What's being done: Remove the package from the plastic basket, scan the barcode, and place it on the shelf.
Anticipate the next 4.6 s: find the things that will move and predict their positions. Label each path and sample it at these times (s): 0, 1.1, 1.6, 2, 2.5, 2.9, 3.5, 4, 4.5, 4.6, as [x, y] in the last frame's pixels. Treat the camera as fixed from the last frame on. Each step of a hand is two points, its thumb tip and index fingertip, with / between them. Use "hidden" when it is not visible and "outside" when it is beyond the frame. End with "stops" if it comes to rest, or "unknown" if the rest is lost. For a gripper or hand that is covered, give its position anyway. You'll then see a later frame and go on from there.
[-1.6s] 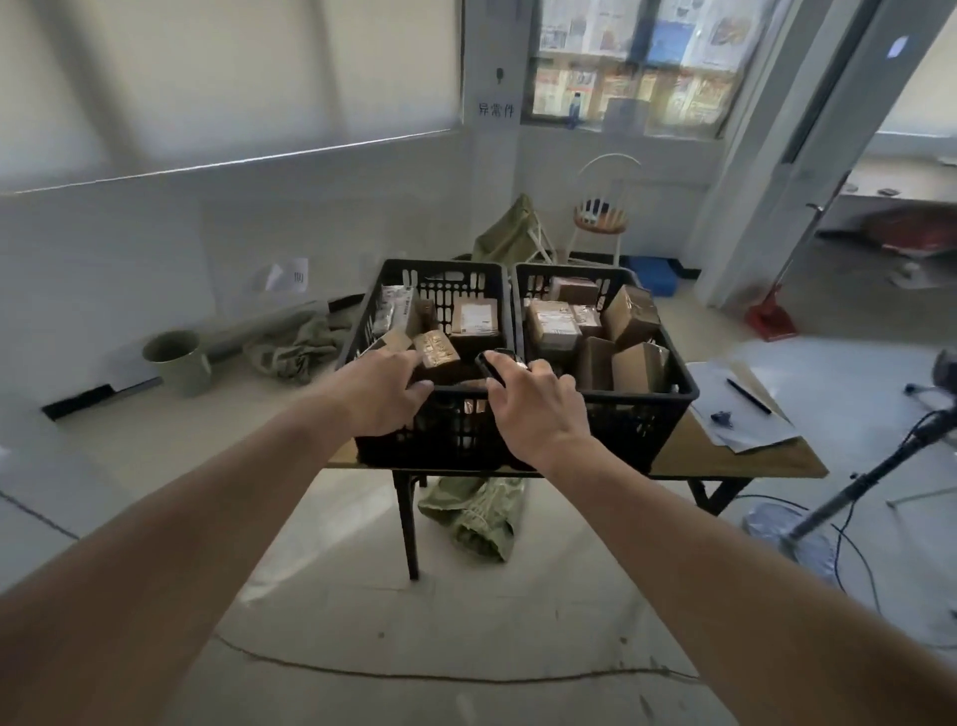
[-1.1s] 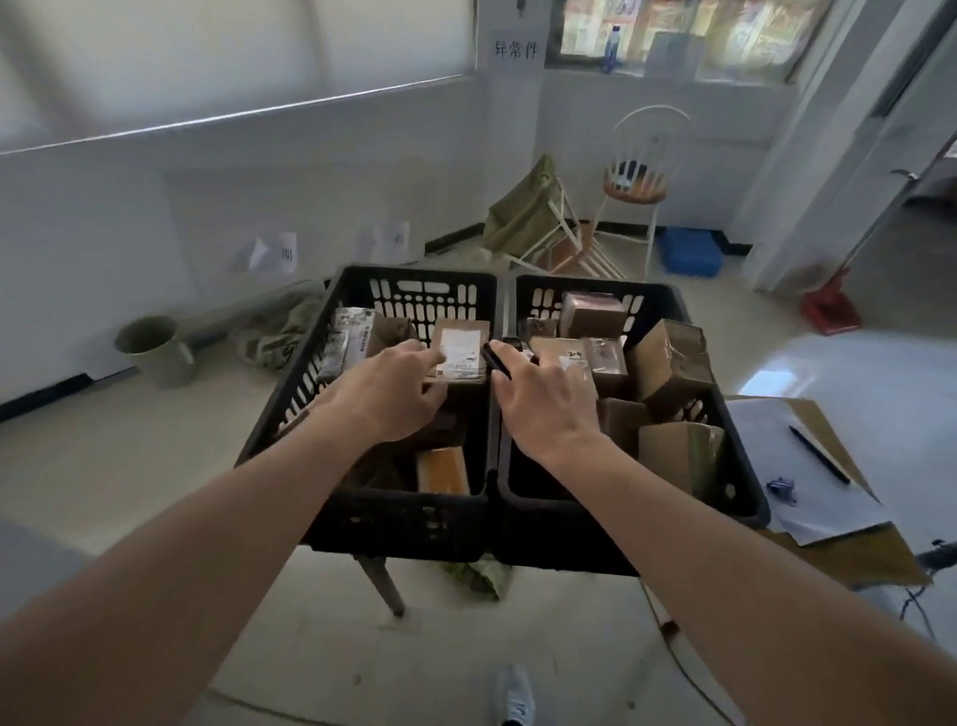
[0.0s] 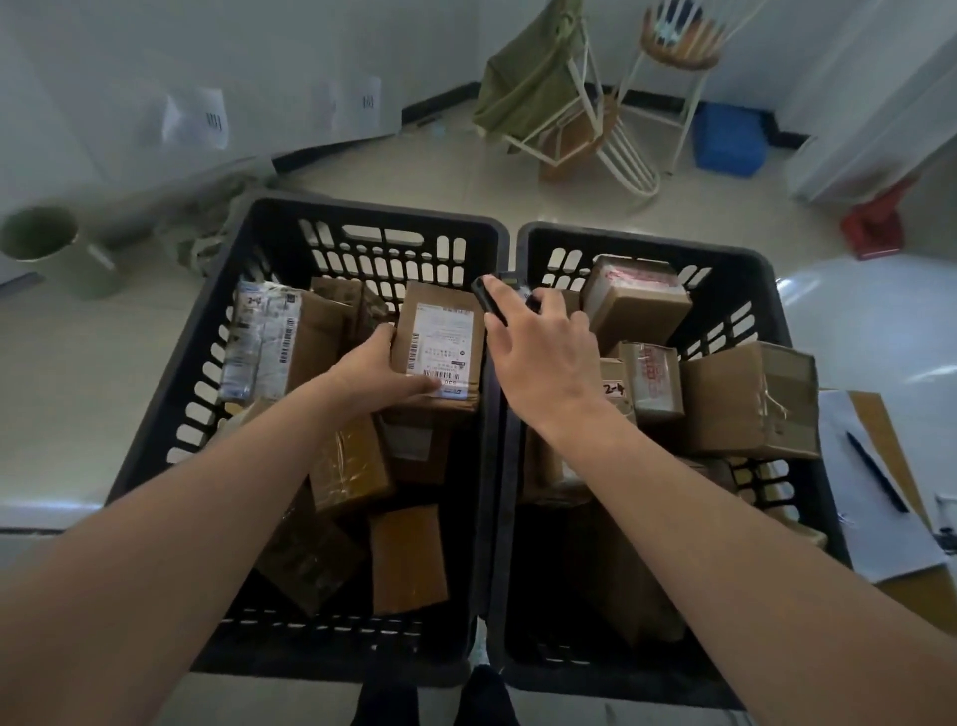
black handheld barcode scanner: [496, 296] [452, 308] [465, 363] [444, 413] [374, 523] [339, 570] [146, 459] [76, 687] [583, 330] [596, 282]
large brown box with white label: [440, 347] [401, 300] [366, 323] [320, 349] [226, 418] [163, 460] outside outside [399, 524] [383, 472]
left hand: [440, 384]/[403, 328] [379, 311]/[366, 259] [334, 313]/[306, 236] [284, 345]/[258, 254] [176, 406]/[162, 313] [98, 438]/[86, 331] outside unknown
right hand: [492, 313]/[497, 267] [460, 318]/[448, 269] [480, 374]/[441, 325] [459, 426]/[410, 371] [374, 549]/[333, 473] [339, 608]/[310, 507] [57, 660]/[226, 337] outside/[141, 546] [530, 512]/[540, 231] [551, 432]/[552, 196]

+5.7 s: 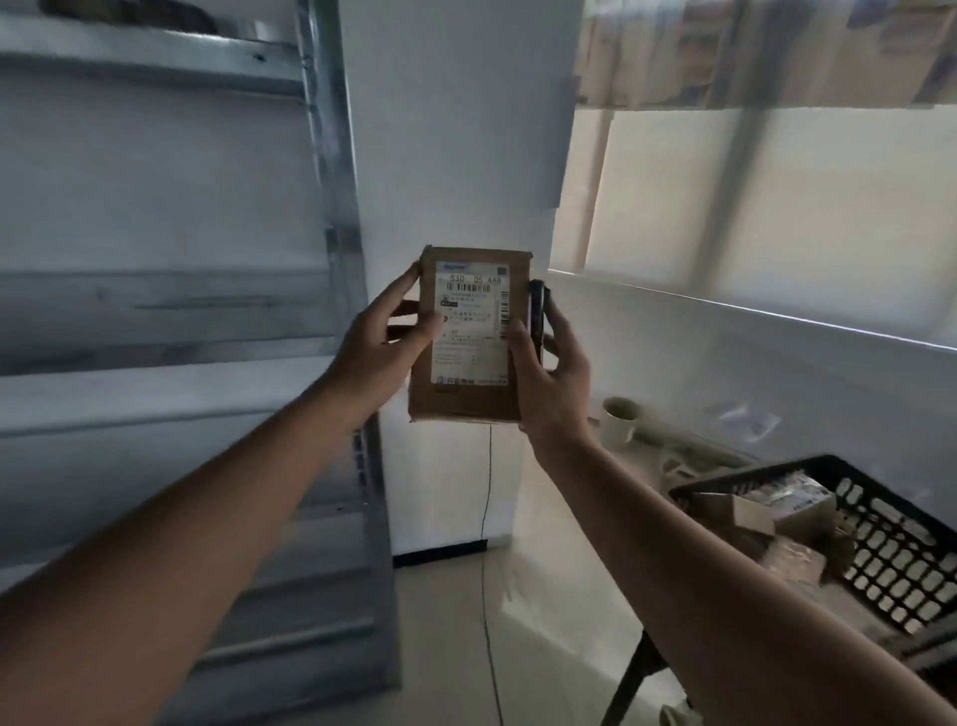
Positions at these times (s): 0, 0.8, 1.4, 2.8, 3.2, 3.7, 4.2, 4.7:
black handheld barcode scanner: [537, 314] [8, 271] outside outside outside outside outside outside
large brown box with white label: [470, 334] outside outside outside outside outside outside outside
left hand: [439, 311]/[426, 260] outside outside outside outside outside outside outside
right hand: [521, 321]/[547, 294] outside/[27, 246] outside outside outside outside outside outside

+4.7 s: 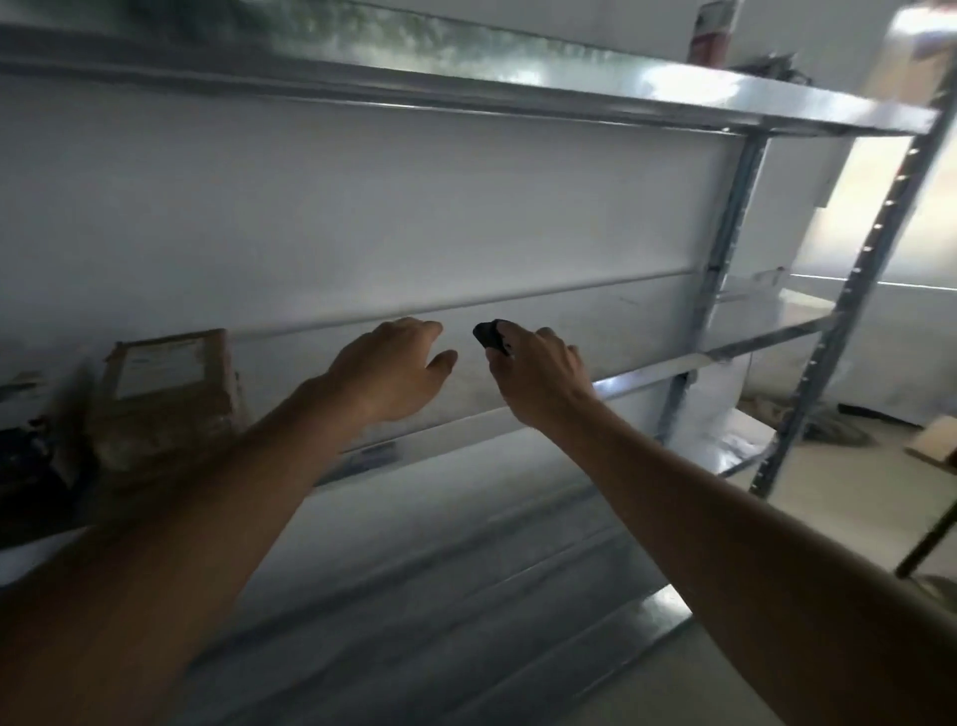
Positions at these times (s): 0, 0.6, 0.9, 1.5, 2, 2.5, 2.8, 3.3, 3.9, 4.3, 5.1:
black handheld barcode scanner: [490, 335] outside outside outside outside outside outside outside outside outside outside
left hand: [454, 348]/[434, 326] outside/[926, 382] outside outside outside outside outside outside outside outside outside
right hand: [494, 346]/[498, 329] outside outside outside outside outside outside outside outside outside outside

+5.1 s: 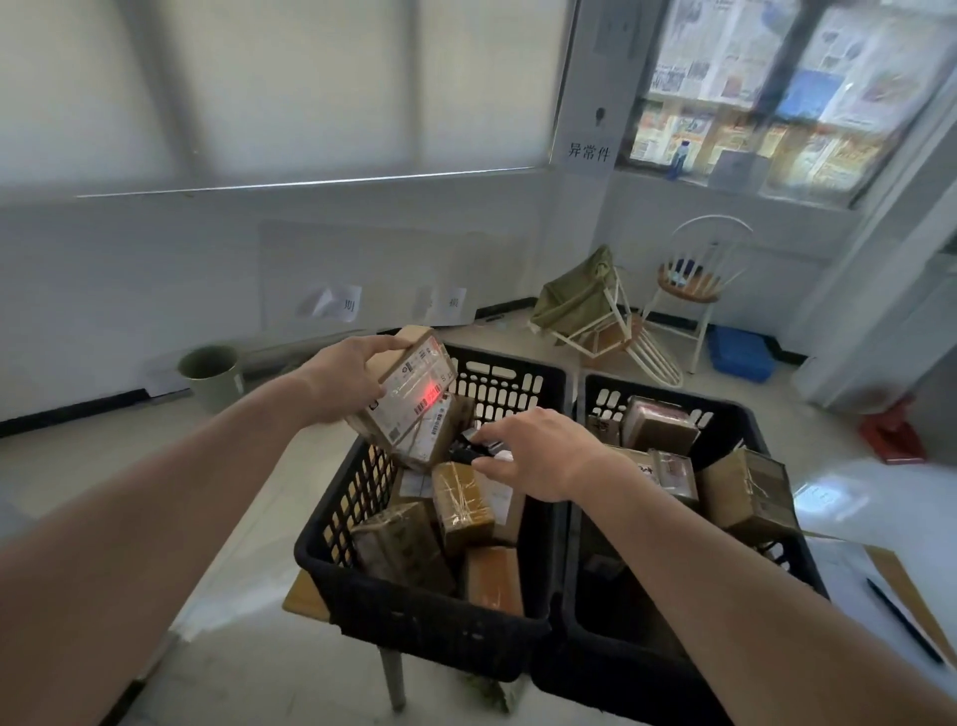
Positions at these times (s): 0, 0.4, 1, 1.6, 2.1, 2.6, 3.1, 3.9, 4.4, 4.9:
black handheld barcode scanner: [476, 446] [464, 429] [463, 296] [285, 401] hidden hidden hidden hidden hidden hidden
small flat box with red-marked label: [404, 388] [396, 372] [408, 318] [180, 541] hidden hidden hidden hidden hidden hidden
left hand: [382, 385]/[413, 338] [377, 376]/[407, 325] [373, 356]/[373, 267] [176, 642]/outside unknown
right hand: [474, 458]/[470, 430] [465, 441]/[464, 418] [465, 302]/[472, 301] [299, 447]/[287, 403] unknown

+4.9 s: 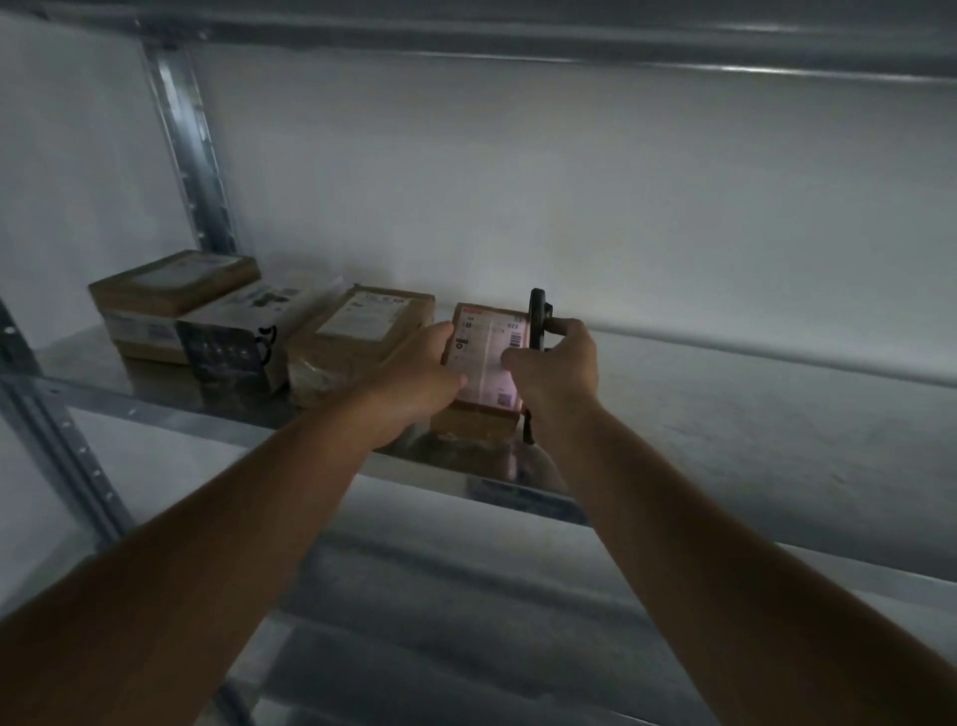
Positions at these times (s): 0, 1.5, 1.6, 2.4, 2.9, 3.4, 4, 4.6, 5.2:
black handheld barcode scanner: [537, 332] outside outside hidden hidden hidden hidden hidden hidden
small flat box with red-marked label: [484, 368] [462, 435] [462, 435] hidden hidden hidden hidden hidden hidden
left hand: [467, 377]/[475, 342] [828, 641]/[791, 542] outside unknown
right hand: [511, 359]/[539, 320] outside outside unknown

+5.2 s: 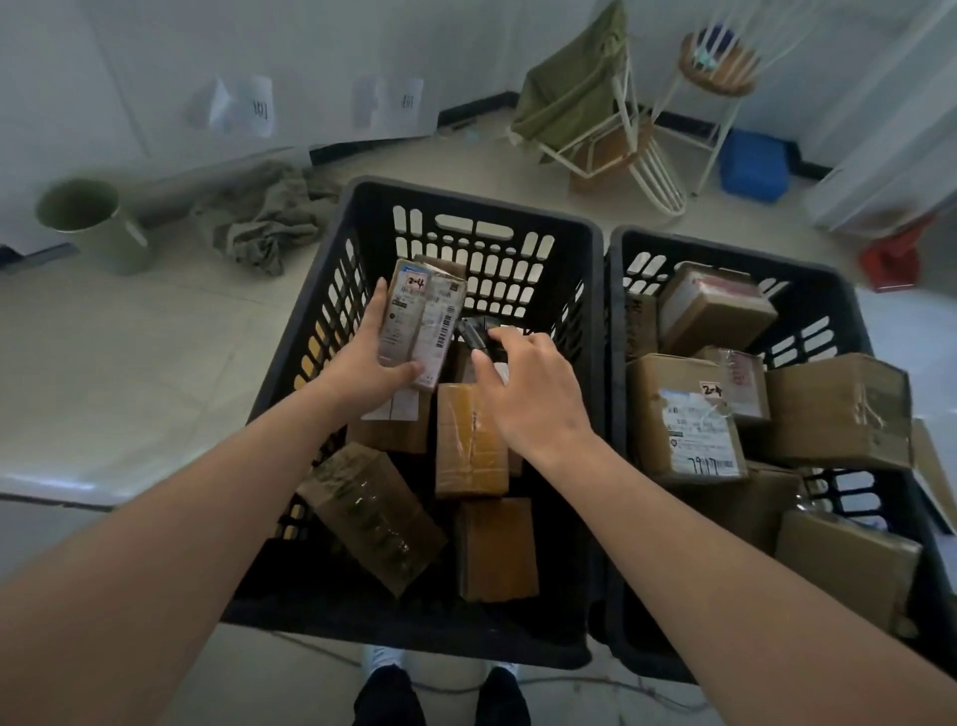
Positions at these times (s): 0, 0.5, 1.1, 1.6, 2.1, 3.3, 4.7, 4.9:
black handheld barcode scanner: [480, 337] [486, 346] [489, 348] [550, 366] [712, 495] hidden hidden hidden
taped box with label marked 2-4: [420, 322] [423, 322] [428, 314] [461, 286] [513, 311] hidden hidden hidden
left hand: [422, 370]/[380, 279] [430, 373]/[384, 284] [434, 353]/[397, 271] [464, 315]/[440, 215] [533, 369]/[527, 221] unknown
right hand: [477, 351]/[491, 328] [481, 362]/[495, 338] [484, 361]/[503, 337] [556, 388]/[561, 347] [748, 541]/[701, 440] unknown

